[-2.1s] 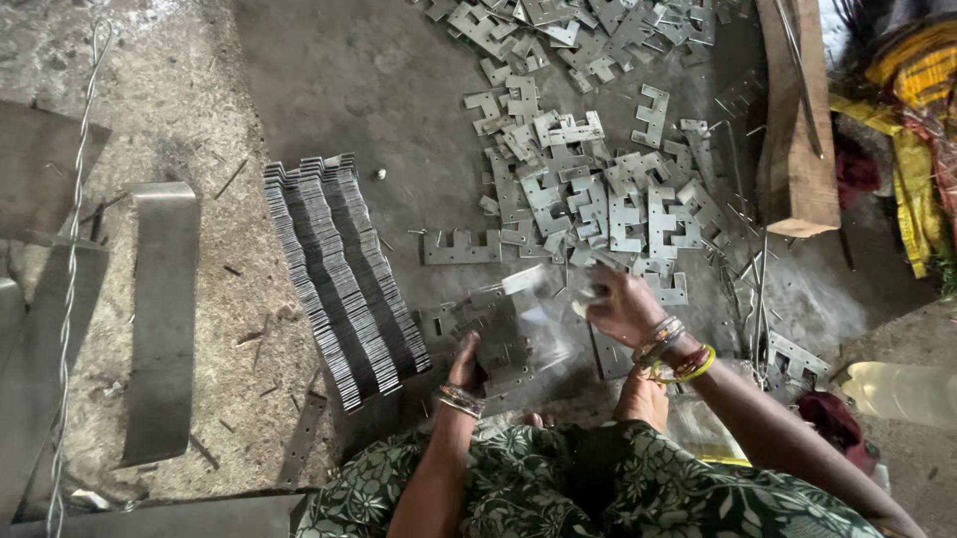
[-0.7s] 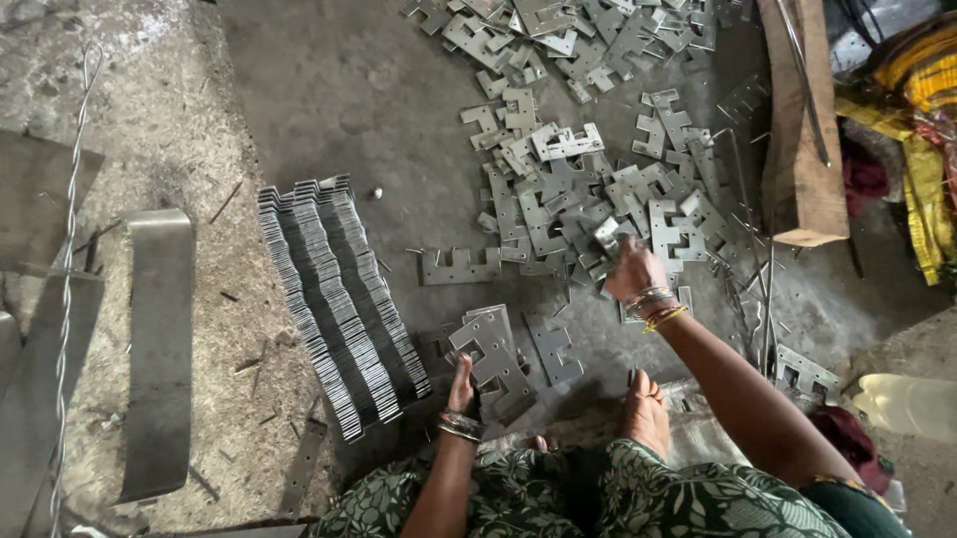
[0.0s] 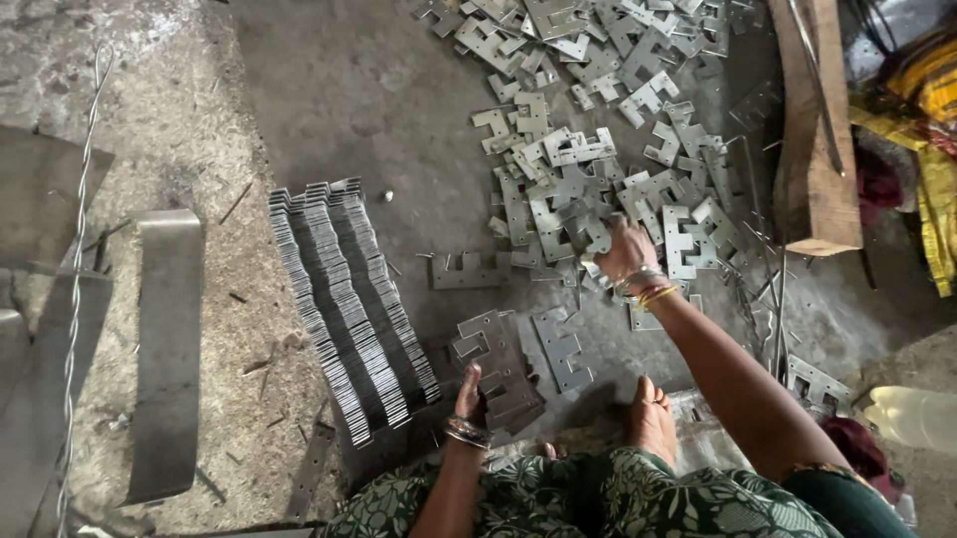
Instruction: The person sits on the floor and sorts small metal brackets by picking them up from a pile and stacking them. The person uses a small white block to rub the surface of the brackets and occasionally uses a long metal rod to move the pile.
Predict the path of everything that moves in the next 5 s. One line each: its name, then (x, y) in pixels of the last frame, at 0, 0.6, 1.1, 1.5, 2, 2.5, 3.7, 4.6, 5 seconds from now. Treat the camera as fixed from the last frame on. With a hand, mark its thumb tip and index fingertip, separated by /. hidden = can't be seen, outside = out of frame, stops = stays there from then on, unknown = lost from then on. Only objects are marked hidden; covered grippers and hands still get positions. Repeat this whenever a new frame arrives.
stack of notched metal brackets: (498, 371) (505, 363) (507, 365) (546, 337) (598, 349) (581, 315) (550, 313) (550, 322) (471, 284)
long flat metal strip: outside outside outside outside outside outside outside (369, 286) (362, 275)
notched metal bracket: (562, 351) (556, 340) (525, 364) hidden hidden hidden hidden hidden hidden
left hand: (474, 360)/(509, 353) (482, 354)/(506, 348) (492, 355)/(518, 347) (552, 338)/(540, 312) (606, 326)/(580, 295) (565, 288)/(547, 277) outside (430, 408)/(426, 376) (439, 378)/(425, 383)
right hand: (591, 249)/(607, 216) (560, 361)/(578, 318) (556, 370)/(548, 326) (585, 333)/(578, 292) (585, 339)/(573, 284) (579, 330)/(556, 291) (582, 343)/(558, 318) (563, 344)/(567, 310) (484, 308)/(474, 265)

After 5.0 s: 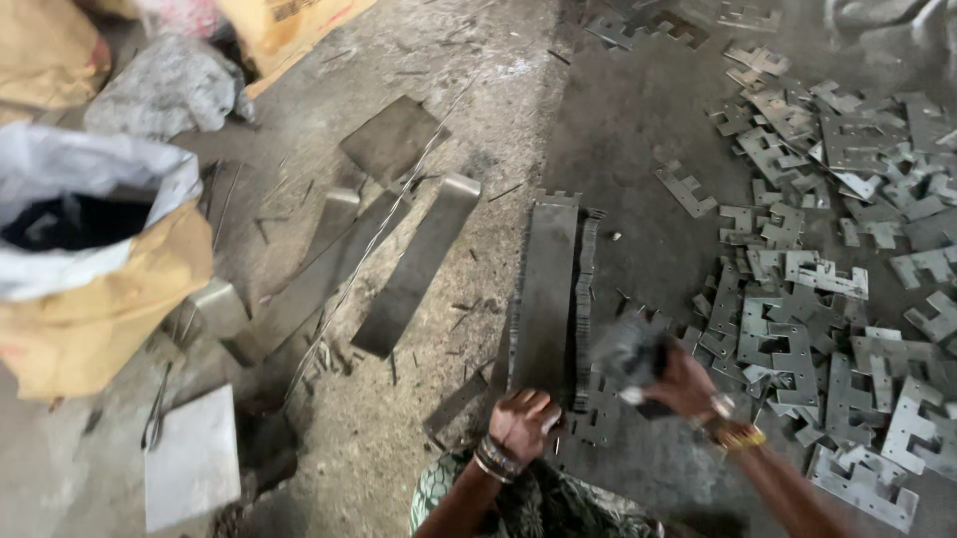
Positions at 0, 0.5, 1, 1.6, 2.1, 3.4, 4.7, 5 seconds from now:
stack of notched metal brackets: (631, 359) (534, 261) (547, 232) stops
long flat metal strip: (546, 299) (531, 323) (529, 321) (528, 338) stops
stack of notched metal brackets: hidden hidden hidden (638, 403) (680, 462) (750, 480) (750, 487) (772, 468)
left hand: (567, 419)/(553, 415) (551, 404)/(533, 408) (559, 431)/(540, 414) (603, 422)/(626, 416) (671, 420)/(694, 451) (758, 454)/(752, 455) (747, 478)/(749, 448) (758, 459)/(759, 448)
right hand: (637, 385)/(647, 341) (549, 279)/(544, 231) (636, 300)/(648, 261) (684, 414)/(685, 378) (817, 447)/(788, 413) (795, 468)/(793, 443) (797, 505)/(795, 470) (793, 479)/(804, 461)

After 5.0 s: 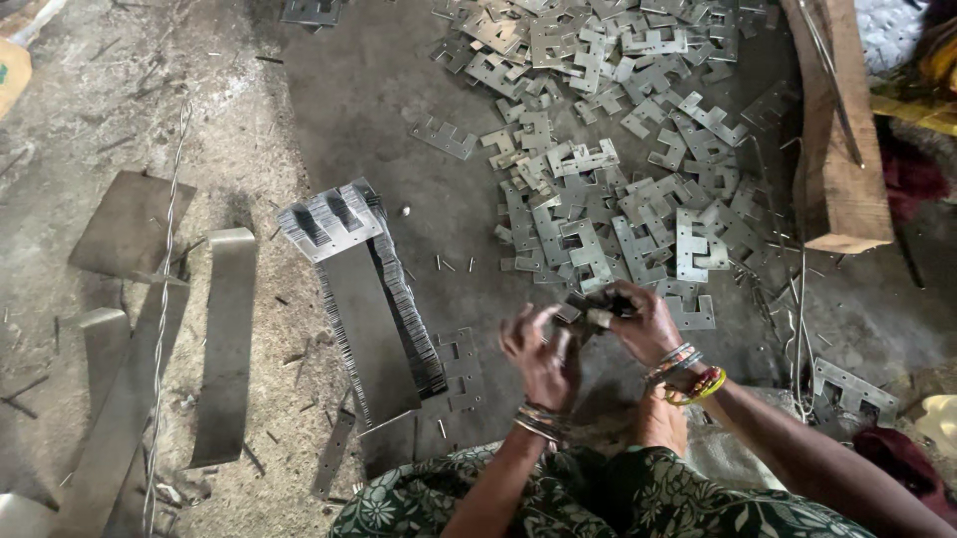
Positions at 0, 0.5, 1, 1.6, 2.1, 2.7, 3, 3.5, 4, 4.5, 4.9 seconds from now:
stack of notched metal brackets: (576, 321) (537, 402) (546, 361) (534, 342) (519, 353) (552, 339) (524, 330) (531, 336) (541, 341) (550, 337) (534, 335)
left hand: (561, 321)/(551, 313) (552, 345)/(559, 342) (525, 359)/(547, 345) (536, 356)/(538, 354) (525, 352)/(531, 347) (555, 342)/(558, 333) (535, 340)/(537, 335) (522, 339)/(549, 335) (541, 346)/(548, 332) (528, 327)/(562, 326) (510, 350)/(539, 324)
right hand: (597, 320)/(600, 300) (585, 365)/(572, 351) (639, 266)/(636, 243) (675, 241)/(689, 233) (714, 189)/(718, 182) (696, 274)/(685, 252) (634, 263)/(618, 230) (627, 263)/(608, 251) (653, 250)/(626, 239) (620, 283)/(580, 271) (616, 278)/(586, 273)

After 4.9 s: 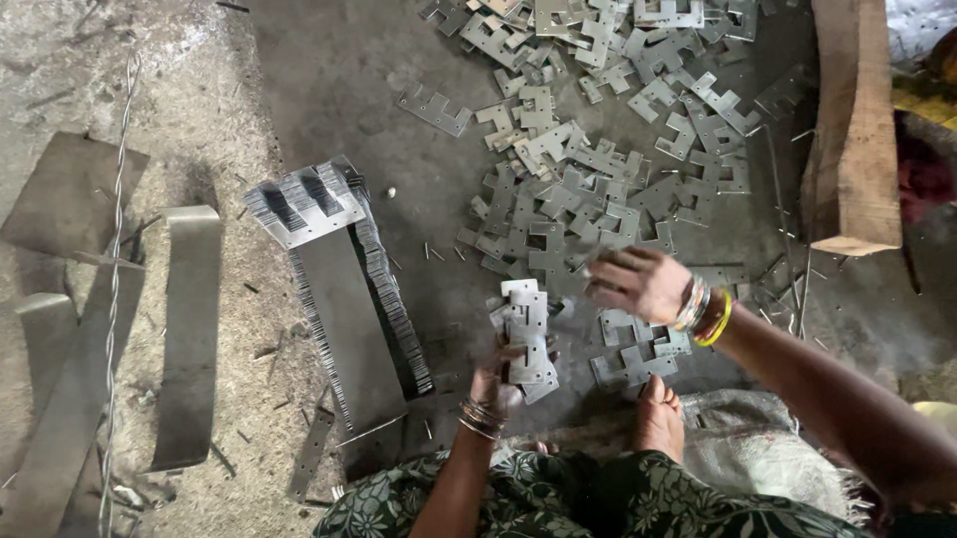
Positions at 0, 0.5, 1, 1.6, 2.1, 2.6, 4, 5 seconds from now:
stack of notched metal brackets: (525, 341) (510, 343) (525, 344) (522, 341) (516, 345) (522, 348) (511, 356) (516, 358)
left hand: (499, 357)/(530, 327) (487, 337)/(511, 335) (496, 338)/(521, 339) (501, 348)/(514, 336) (501, 344)/(512, 337) (504, 347)/(512, 343) (468, 342)/(469, 321) (475, 346)/(492, 333)
right hand: (614, 282)/(583, 276) (556, 285)/(526, 266) (600, 250)/(627, 215) (608, 264)/(596, 242) (623, 292)/(599, 266) (597, 298)/(585, 273) (581, 317)/(568, 294) (573, 315)/(563, 277)

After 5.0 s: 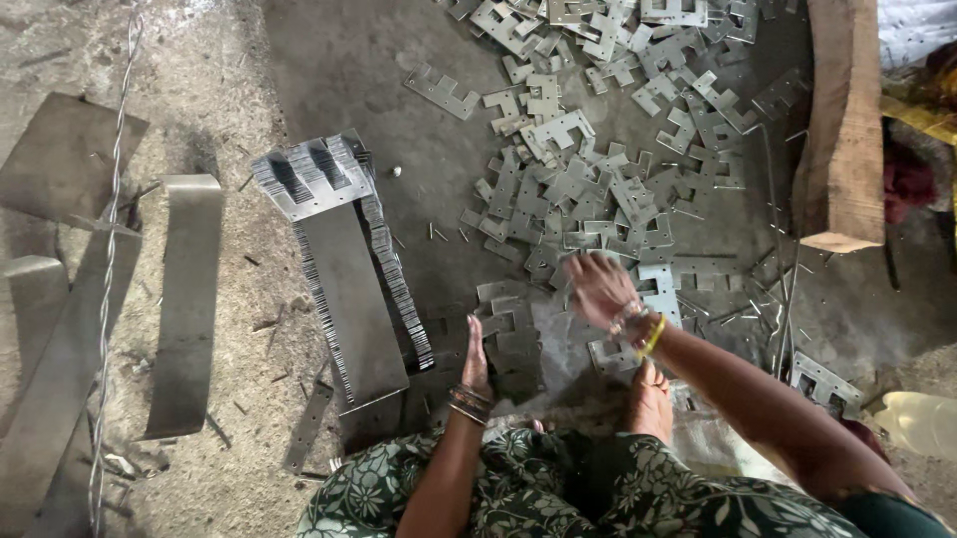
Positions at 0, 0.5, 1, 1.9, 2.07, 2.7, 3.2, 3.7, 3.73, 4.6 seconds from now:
stack of notched metal brackets: (510, 336) (518, 352) (509, 346) (520, 333) (520, 335) (515, 337) (526, 342) (536, 341) stops
left hand: (471, 323)/(487, 312) (483, 329)/(512, 327) (480, 332)/(519, 333) (504, 335)/(530, 330) (505, 331)/(528, 329) (496, 339)/(534, 330) (522, 335)/(538, 331) (511, 323)/(543, 325) stops
right hand: (568, 293)/(560, 256) (580, 290)/(583, 257) (618, 206)/(626, 171) (632, 227)/(661, 207) (641, 241)/(654, 221) (604, 253)/(622, 222) (651, 302)/(687, 268) (614, 325)/(621, 307) (609, 335)/(615, 316) (641, 341)/(621, 315)

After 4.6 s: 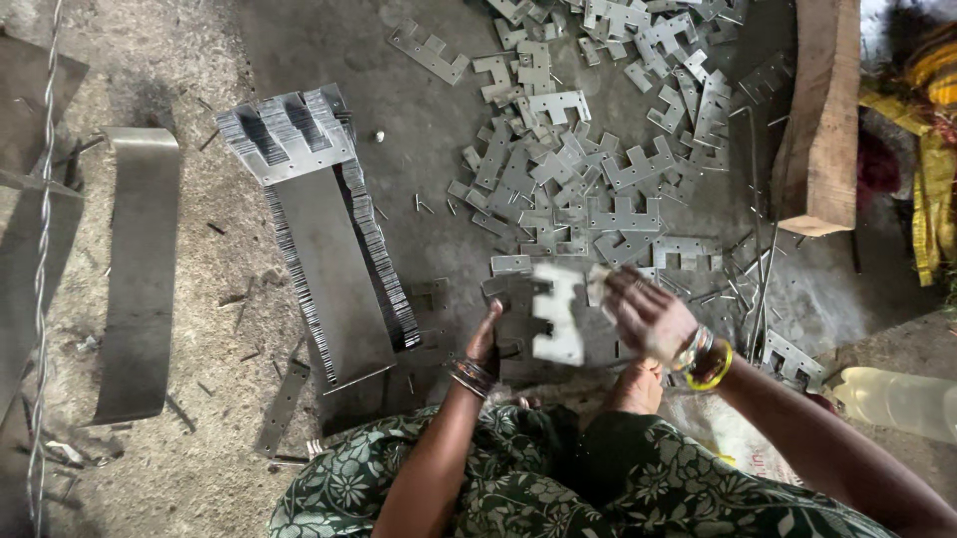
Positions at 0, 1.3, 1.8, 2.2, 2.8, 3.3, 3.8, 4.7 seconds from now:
stack of notched metal brackets: (523, 317) (509, 322) (501, 325) (501, 325) (506, 317) (508, 316) (512, 314) (478, 286)
left hand: (498, 301)/(522, 300) (489, 318)/(513, 315) (479, 315)/(515, 321) (486, 311)/(514, 312) (477, 310)/(488, 289) (480, 293)/(507, 295) (480, 299)/(521, 302) (469, 301)/(467, 271)
right hand: (627, 315)/(610, 289) (653, 262)/(647, 226) (633, 248)/(618, 207) (624, 251)/(614, 231) (683, 279)/(682, 227) (628, 270)/(622, 265) (631, 238)/(615, 218) (521, 293)/(509, 245)

